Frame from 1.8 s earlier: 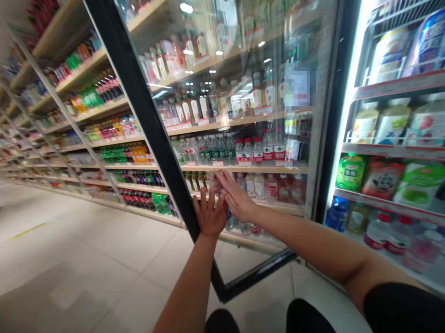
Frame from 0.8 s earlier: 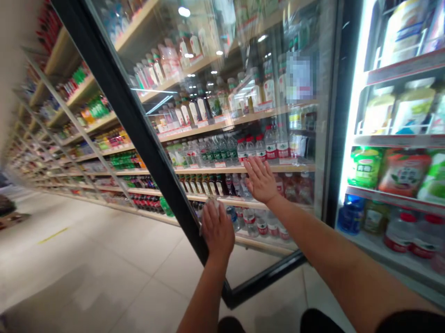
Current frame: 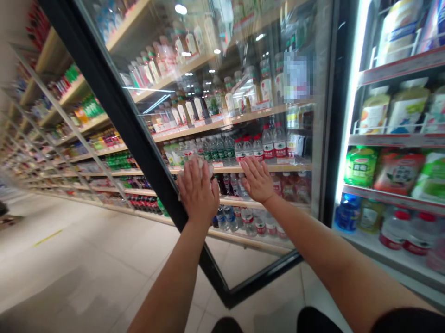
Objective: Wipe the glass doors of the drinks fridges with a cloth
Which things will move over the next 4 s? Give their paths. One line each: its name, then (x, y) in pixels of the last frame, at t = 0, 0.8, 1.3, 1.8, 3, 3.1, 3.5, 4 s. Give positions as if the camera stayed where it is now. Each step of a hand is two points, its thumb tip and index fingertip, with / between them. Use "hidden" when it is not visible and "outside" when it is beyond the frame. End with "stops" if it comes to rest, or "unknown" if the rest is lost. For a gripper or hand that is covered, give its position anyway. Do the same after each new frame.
small whitish cloth: (199, 171) (222, 171) (218, 168) (205, 152) (243, 180) (251, 161) (260, 163) (268, 171)
left hand: (216, 183)/(207, 163) (233, 185)/(239, 169) (231, 181)/(233, 162) (224, 167)/(220, 144) (226, 184)/(219, 164) stops
right hand: (243, 179)/(239, 163) (245, 179)/(240, 163) (245, 179)/(241, 163) (246, 179)/(240, 164) (248, 182)/(242, 172) (253, 168)/(239, 164) (255, 168)/(247, 156) (267, 179)/(255, 169)

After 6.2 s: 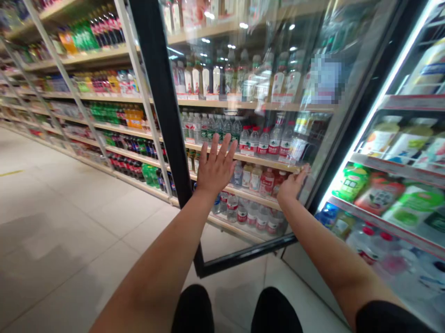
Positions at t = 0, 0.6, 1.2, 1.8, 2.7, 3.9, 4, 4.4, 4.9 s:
small whitish cloth: (293, 173) (267, 187) (258, 203) (229, 206) (255, 207) (302, 175) (307, 172) (242, 182) (226, 155)
left hand: (234, 164)/(237, 141) (235, 165)/(238, 143) (224, 172)/(231, 154) (223, 178)/(229, 161) (222, 175)/(229, 159) (223, 176)/(229, 160) (223, 176)/(229, 160) (223, 177)/(229, 161) (221, 179)/(224, 167)

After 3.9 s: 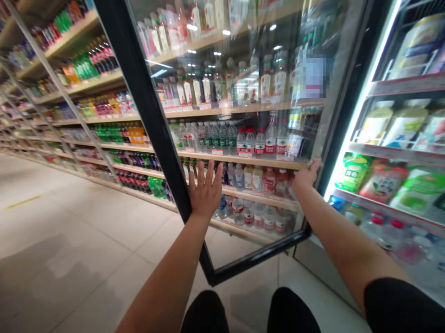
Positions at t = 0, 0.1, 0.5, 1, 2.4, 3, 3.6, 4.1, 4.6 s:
small whitish cloth: (299, 171) (303, 167) (238, 185) (219, 161) (223, 165) (204, 122) (206, 164) (215, 172) (221, 168)
left hand: (219, 181)/(222, 165) (219, 181)/(222, 165) (219, 182)/(222, 167) (217, 184)/(216, 173) (226, 177)/(239, 160) (217, 148)/(219, 125) (215, 181)/(214, 162) (220, 189)/(224, 170) (224, 181)/(233, 163)

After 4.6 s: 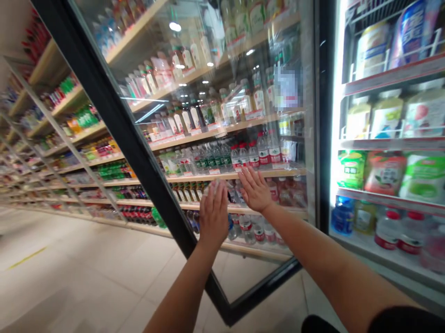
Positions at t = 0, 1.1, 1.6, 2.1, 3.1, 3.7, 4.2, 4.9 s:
small whitish cloth: (216, 192) (210, 154) (188, 154) (199, 160) (238, 133) (247, 151) (263, 143) (286, 115)
left hand: (221, 205)/(226, 186) (215, 174)/(221, 152) (204, 176)/(203, 151) (216, 181)/(218, 160) (219, 183)/(215, 164) stops
right hand: (242, 189)/(237, 173) (243, 189)/(239, 174) (242, 190)/(237, 174) (244, 190)/(238, 174) (239, 146)/(226, 131) (237, 164)/(236, 144) (253, 148)/(262, 131) (278, 122)/(291, 108)

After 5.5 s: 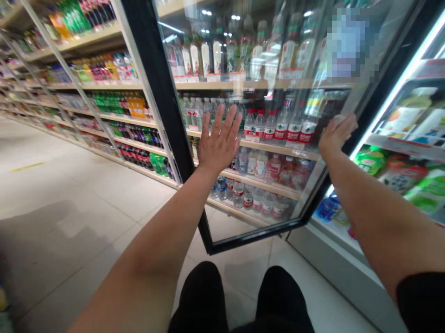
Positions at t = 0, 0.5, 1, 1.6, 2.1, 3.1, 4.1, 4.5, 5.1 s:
small whitish cloth: (330, 88) (326, 94) (303, 97) (267, 69) (246, 75) (242, 123) (226, 141) (221, 118) (239, 120)
left hand: (236, 143)/(243, 114) (237, 142)/(245, 114) (237, 143)/(246, 113) (238, 143)/(245, 114) (240, 144)/(244, 120) (234, 129)/(252, 109) (226, 146)/(238, 125) (227, 136)/(235, 110) (236, 134)/(259, 114)

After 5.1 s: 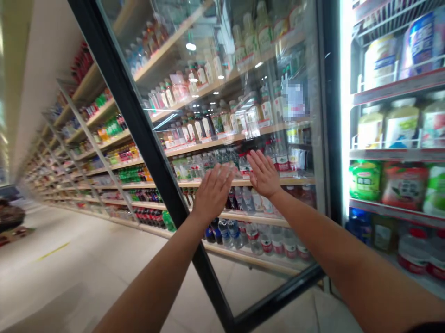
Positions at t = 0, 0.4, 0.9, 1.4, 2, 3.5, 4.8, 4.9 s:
small whitish cloth: (222, 176) (229, 171) (225, 168) (220, 172) (222, 176) (247, 159) (272, 157) (274, 142)
left hand: (225, 186)/(236, 168) (230, 179)/(241, 161) (233, 182)/(239, 163) (226, 192)/(216, 172) (264, 225)/(263, 216) (221, 188)/(210, 170) (224, 189)/(213, 172) (224, 189)/(212, 172)
right hand: (251, 172)/(246, 157) (251, 172)/(245, 157) (253, 171)/(246, 157) (214, 184)/(213, 164) (215, 186)/(214, 165) (242, 167)/(241, 148) (267, 168)/(266, 147) (269, 156)/(271, 136)

